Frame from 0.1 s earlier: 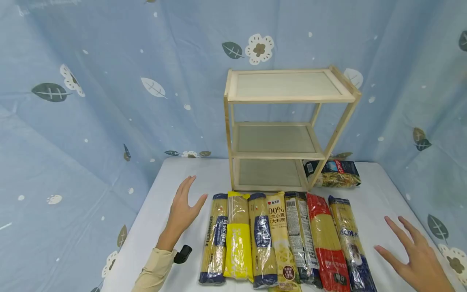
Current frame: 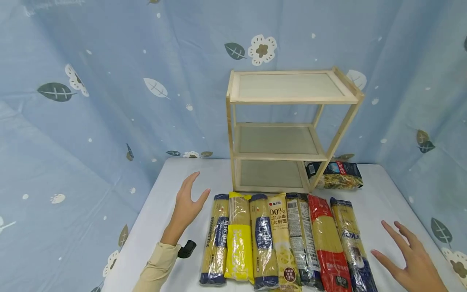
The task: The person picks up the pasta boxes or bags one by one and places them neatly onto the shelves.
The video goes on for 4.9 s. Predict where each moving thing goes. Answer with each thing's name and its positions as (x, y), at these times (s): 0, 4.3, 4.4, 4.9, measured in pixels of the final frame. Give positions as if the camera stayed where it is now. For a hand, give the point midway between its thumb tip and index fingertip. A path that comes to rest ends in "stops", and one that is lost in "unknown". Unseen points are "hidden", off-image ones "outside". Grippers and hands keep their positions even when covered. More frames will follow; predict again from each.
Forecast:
blue and clear spaghetti bag with blue lettering: (352, 243) hidden (369, 85) (326, 79)
left hand: (202, 182) (234, 143) stops

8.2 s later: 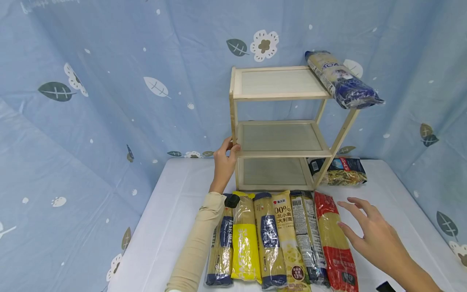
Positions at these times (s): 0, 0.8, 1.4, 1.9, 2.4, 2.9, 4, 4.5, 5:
red spaghetti bag: (334, 238) (334, 238) (334, 237) (334, 236) (337, 233) (347, 233) (358, 197) hidden hidden
right hand: (339, 218) (335, 246) (330, 260) (333, 257) (346, 252) (359, 256) (390, 230) unknown

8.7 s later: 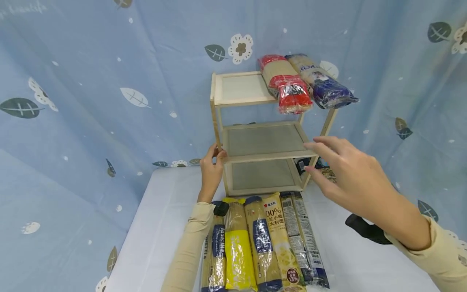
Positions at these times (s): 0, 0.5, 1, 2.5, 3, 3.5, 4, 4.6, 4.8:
navy spaghetti bag with white printed label: (302, 237) (302, 237) (302, 237) (299, 235) (298, 235) (299, 232) (305, 230) (307, 225) (304, 220)
right hand: (304, 157) (301, 194) (303, 213) (297, 243) (297, 246) (300, 244) (312, 243) (318, 241) (318, 237)

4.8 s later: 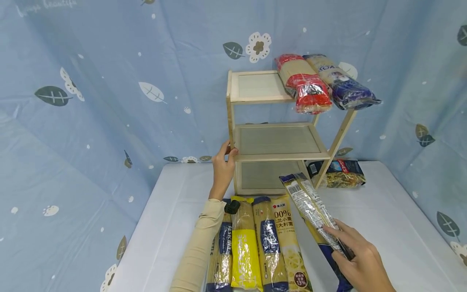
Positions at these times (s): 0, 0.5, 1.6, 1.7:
navy spaghetti bag with white printed label: (317, 222) (311, 208) (294, 147) (291, 138)
right hand: (330, 241) (329, 225) (321, 168) (320, 161)

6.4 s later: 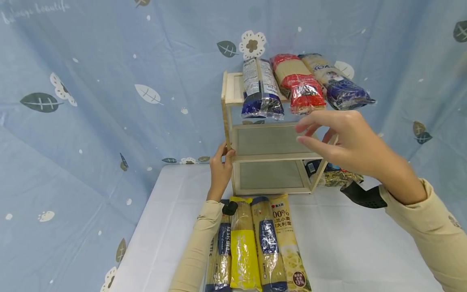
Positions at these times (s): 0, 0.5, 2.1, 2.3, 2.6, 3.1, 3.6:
black bag of short pasta: (334, 174) (334, 174) (329, 172) (329, 172) (330, 173) (330, 175) (338, 185)
right hand: (298, 135) (311, 160) (329, 171) (328, 170) (333, 172) (334, 176) (336, 183)

